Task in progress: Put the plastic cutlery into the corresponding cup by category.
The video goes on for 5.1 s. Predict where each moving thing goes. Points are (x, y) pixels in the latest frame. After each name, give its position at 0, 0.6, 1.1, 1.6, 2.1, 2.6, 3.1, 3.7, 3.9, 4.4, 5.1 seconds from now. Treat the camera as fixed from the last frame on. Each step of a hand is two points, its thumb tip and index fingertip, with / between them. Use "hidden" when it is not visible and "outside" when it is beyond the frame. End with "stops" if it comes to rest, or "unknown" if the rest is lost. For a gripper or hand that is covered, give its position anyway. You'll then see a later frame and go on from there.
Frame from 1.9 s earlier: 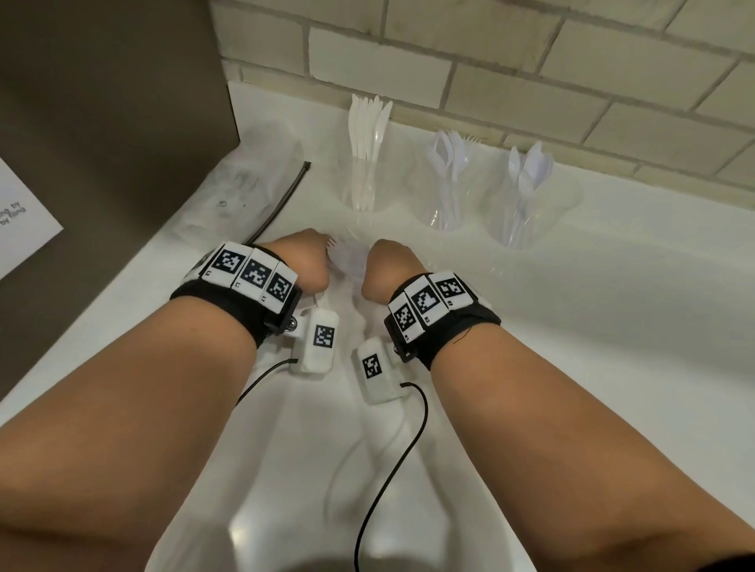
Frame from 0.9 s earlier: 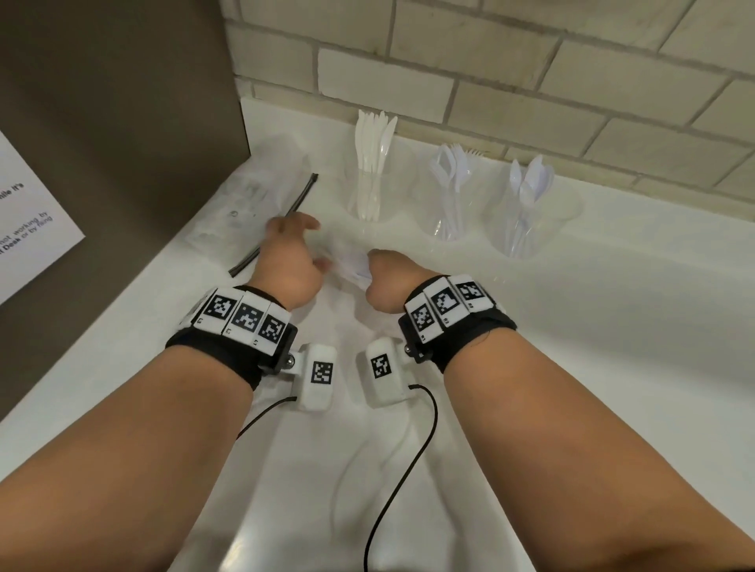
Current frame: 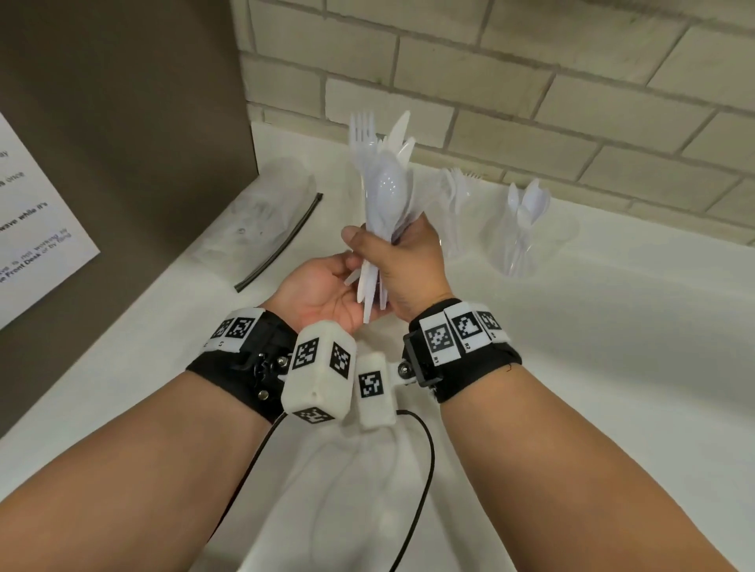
bunch of white plastic cutlery: (382, 212) (389, 219) (367, 256) (380, 248) (372, 220) (359, 239) (354, 249) (352, 246) (344, 251) (359, 255) (317, 246)
few white plastic knives: hidden hidden hidden hidden hidden hidden hidden (402, 243) (445, 229) (417, 248) (429, 84)
left hand: (366, 258)/(395, 264) (352, 255)/(383, 257) (304, 169)/(351, 163) (415, 250)/(391, 221) (411, 234)/(404, 253) (374, 272)/(375, 273) (382, 263)/(369, 246) (371, 248)/(374, 255) (362, 253)/(372, 250) (359, 244)/(393, 260) (334, 245)/(347, 257)
right hand: (345, 232)/(367, 226) (350, 235)/(364, 225) (339, 309)/(351, 301) (344, 306)/(340, 288) (337, 324)/(347, 317) (355, 229)/(374, 207) (353, 230)/(375, 232) (425, 207)/(415, 214) (469, 186)/(448, 197) (387, 226)/(385, 234) (418, 94)/(405, 85)

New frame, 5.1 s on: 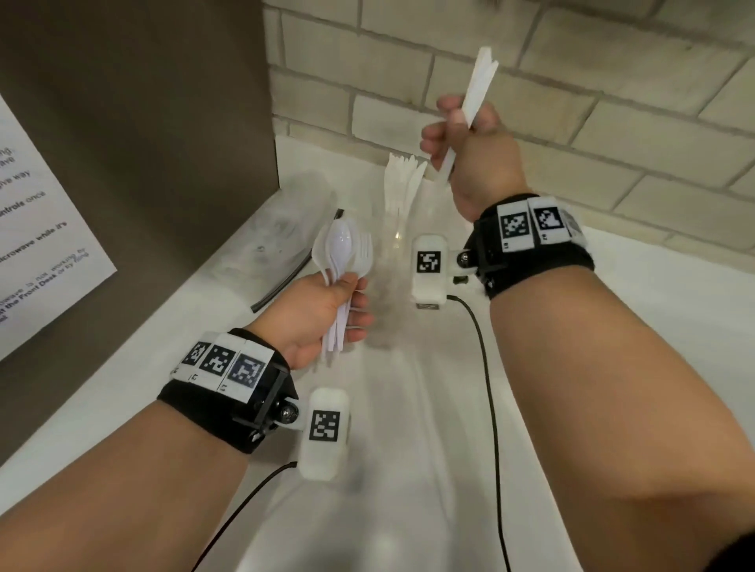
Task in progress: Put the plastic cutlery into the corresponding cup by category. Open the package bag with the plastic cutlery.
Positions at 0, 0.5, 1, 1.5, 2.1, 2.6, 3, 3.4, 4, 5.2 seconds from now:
bunch of white plastic cutlery: (341, 274) (344, 278) (384, 288) (391, 295) (392, 303) (395, 290) (400, 291) (423, 285) (480, 316) (554, 263)
clear zip bag with black seal: (277, 242) (277, 242) (277, 242) (277, 242) (277, 242) (277, 242) (277, 242) (277, 242) (277, 242) (284, 226)
few white plastic knives: (468, 110) (410, 186) (412, 202) (412, 202) hidden hidden hidden hidden hidden hidden
few white plastic forks: hidden hidden (413, 269) (427, 263) (503, 241) (543, 147) (481, 227) stops
left hand: (358, 273)/(371, 286) (358, 274)/(373, 288) (405, 283)/(420, 296) (408, 305)/(416, 317) (411, 304)/(422, 313) (399, 289)/(425, 292) (404, 287)/(422, 295) (430, 281)/(443, 300) (485, 320)/(491, 344) (312, 307)/(315, 267)
right hand: (456, 119)/(442, 110) (419, 174)/(425, 165) (404, 253)/(415, 280) (411, 270)/(408, 244) (512, 215)/(515, 199) (532, 141)/(535, 113) (504, 174)/(510, 166) (540, 185)/(534, 173) (492, 282)/(491, 273) (572, 234)/(583, 218)

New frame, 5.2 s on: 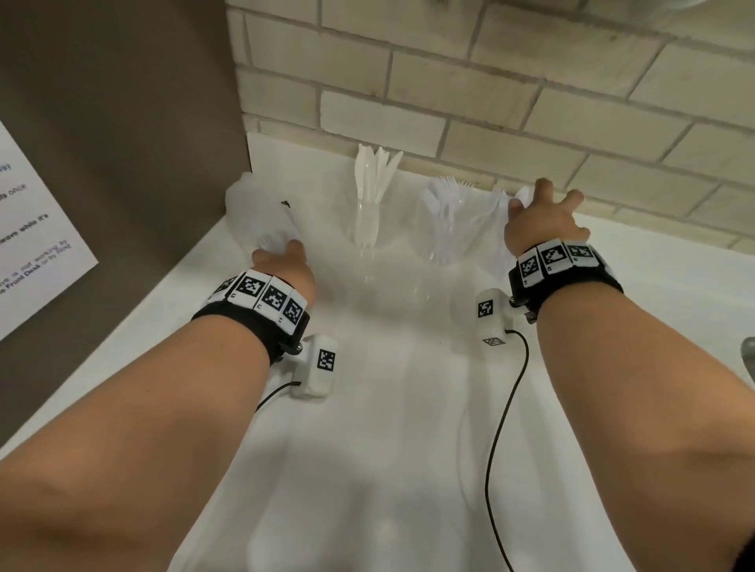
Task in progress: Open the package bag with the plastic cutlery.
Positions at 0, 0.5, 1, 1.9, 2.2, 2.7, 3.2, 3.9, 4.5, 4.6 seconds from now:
clear zip bag with black seal: (260, 215) (386, 302) (374, 315) (337, 300) (391, 296) (411, 305) (421, 304) (412, 282) (403, 297) (395, 317)
left hand: (292, 291)/(292, 254) (374, 337)/(376, 308) (373, 283)/(368, 255) (430, 274)/(428, 273) (288, 258)/(291, 260) (390, 282)/(380, 285) (414, 289)/(417, 280) (407, 276)/(390, 252) (398, 293)/(405, 252) (354, 304)/(373, 306)
right hand: (526, 208)/(535, 194) (391, 323)/(374, 270) (411, 282)/(404, 280) (430, 289)/(440, 292) (495, 273)/(494, 276) (448, 240)/(480, 255) (444, 244)/(455, 231) (419, 312)/(428, 283) (407, 307)/(450, 256) (415, 310)/(432, 297)

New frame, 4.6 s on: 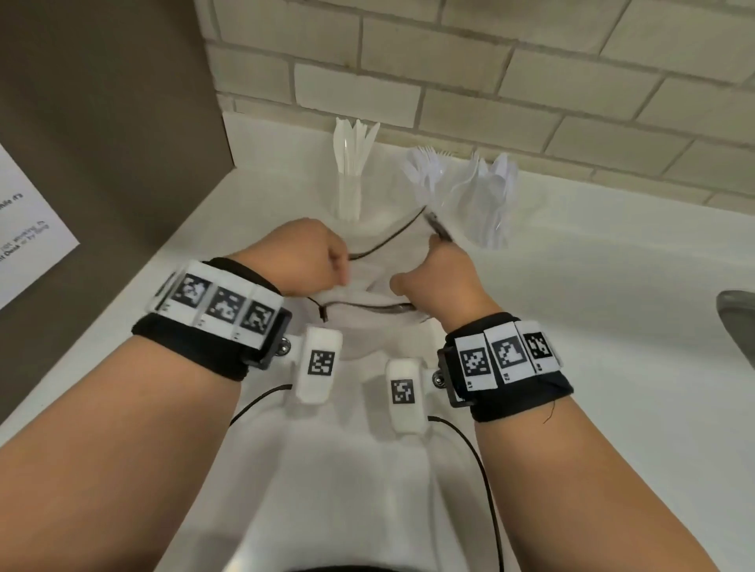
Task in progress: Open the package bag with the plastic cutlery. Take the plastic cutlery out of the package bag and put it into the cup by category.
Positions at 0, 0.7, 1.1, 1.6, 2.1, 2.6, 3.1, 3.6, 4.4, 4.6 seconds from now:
clear zip bag with black seal: (375, 281) (346, 281) (341, 288) (345, 301) (353, 315) (342, 318) (337, 314) (330, 315) (333, 323) (335, 320)
large bunch of white plastic cutlery: hidden (344, 292) (344, 292) (344, 292) (344, 292) (344, 292) (343, 309) (338, 317) (335, 316) (358, 274)
left hand: (335, 272)/(354, 273) (321, 311)/(334, 241) (315, 270)/(335, 255) (329, 296)/(343, 269) (327, 327)/(332, 260) (336, 358)/(321, 285) (328, 345)/(314, 267) (316, 318)/(301, 256) (305, 320)/(308, 261) (287, 321)/(309, 269)
right hand: (396, 274)/(413, 262) (372, 309)/(379, 253) (400, 305)/(375, 265) (362, 323)/(368, 261) (371, 331)/(378, 279) (351, 342)/(368, 295) (354, 328)/(374, 311) (335, 341)/(352, 314) (346, 342)/(358, 320) (353, 304)/(358, 288)

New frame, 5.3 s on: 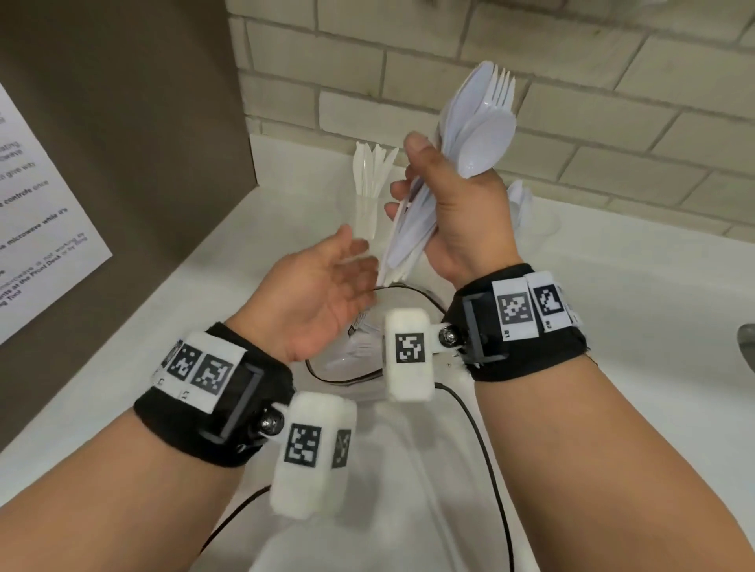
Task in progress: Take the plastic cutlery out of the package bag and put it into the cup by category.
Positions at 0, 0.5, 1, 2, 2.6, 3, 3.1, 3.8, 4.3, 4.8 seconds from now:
large bunch of white plastic cutlery: (448, 165) (418, 180) (399, 197) (335, 217) (320, 243) (346, 254) (341, 250) (336, 256) (315, 254) (274, 188)
few white plastic knives: hidden hidden hidden hidden (337, 252) (358, 272) (368, 267) (407, 243) (399, 242) (432, 79)
left hand: (355, 230)/(377, 246) (349, 255)/(394, 277) (327, 208)/(397, 235) (372, 224)/(382, 230) (349, 228)/(357, 242) (374, 244)/(387, 264) (368, 239)/(385, 264) (377, 258)/(384, 257) (365, 253)/(377, 254) (324, 218)/(343, 225)
right hand: (409, 146)/(418, 152) (364, 213)/(376, 199) (350, 227)/(356, 216) (334, 280)/(347, 239) (360, 224)/(386, 251) (366, 216)/(381, 227) (379, 207)/(389, 224) (371, 220)/(380, 226) (388, 224)/(383, 223) (437, 84)/(424, 63)

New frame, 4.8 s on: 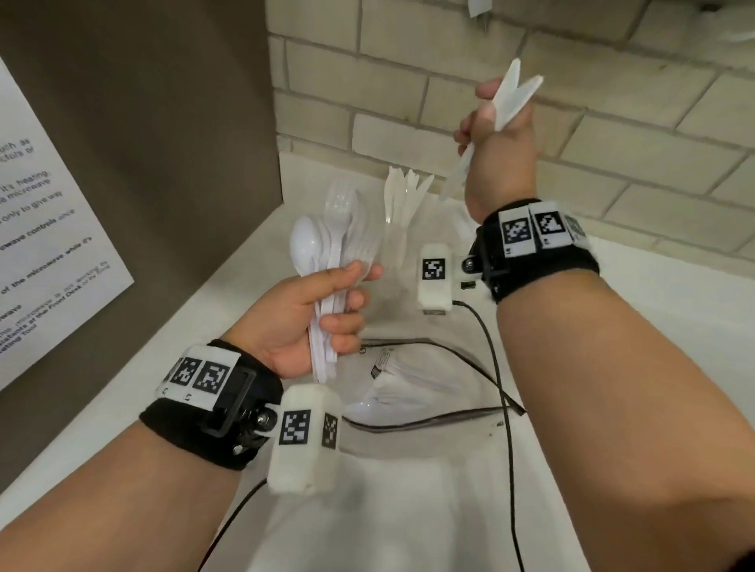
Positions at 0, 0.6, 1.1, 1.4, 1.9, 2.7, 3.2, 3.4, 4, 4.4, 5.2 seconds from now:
large bunch of white plastic cutlery: (330, 269) (329, 266) (353, 280) (379, 298) (394, 309) (390, 333) (387, 337) (385, 325) (366, 304) (378, 269) (391, 274)
few white plastic knives: (493, 121) (408, 206) (408, 206) (408, 206) hidden hidden hidden hidden hidden hidden hidden
several white plastic forks: hidden hidden hidden (435, 287) (481, 279) (524, 245) (449, 283) (452, 283) (495, 268) (567, 165) (473, 233)
left hand: (365, 267)/(382, 272) (365, 265)/(382, 260) (394, 275)/(419, 275) (417, 298)/(441, 298) (433, 313)/(454, 329) (411, 297)/(442, 329) (430, 310)/(439, 321) (412, 293)/(438, 307) (397, 277)/(410, 294) (434, 259)/(407, 272) (443, 282)/(424, 277)
right hand: (491, 120)/(479, 99) (426, 181)/(436, 157) (404, 220)/(414, 241) (469, 232)/(455, 257) (447, 254)/(453, 264) (522, 205)/(526, 210) (404, 277)/(412, 291) (429, 259)/(424, 277) (485, 240)/(483, 240) (539, 160)/(560, 141) (494, 208)/(487, 201)

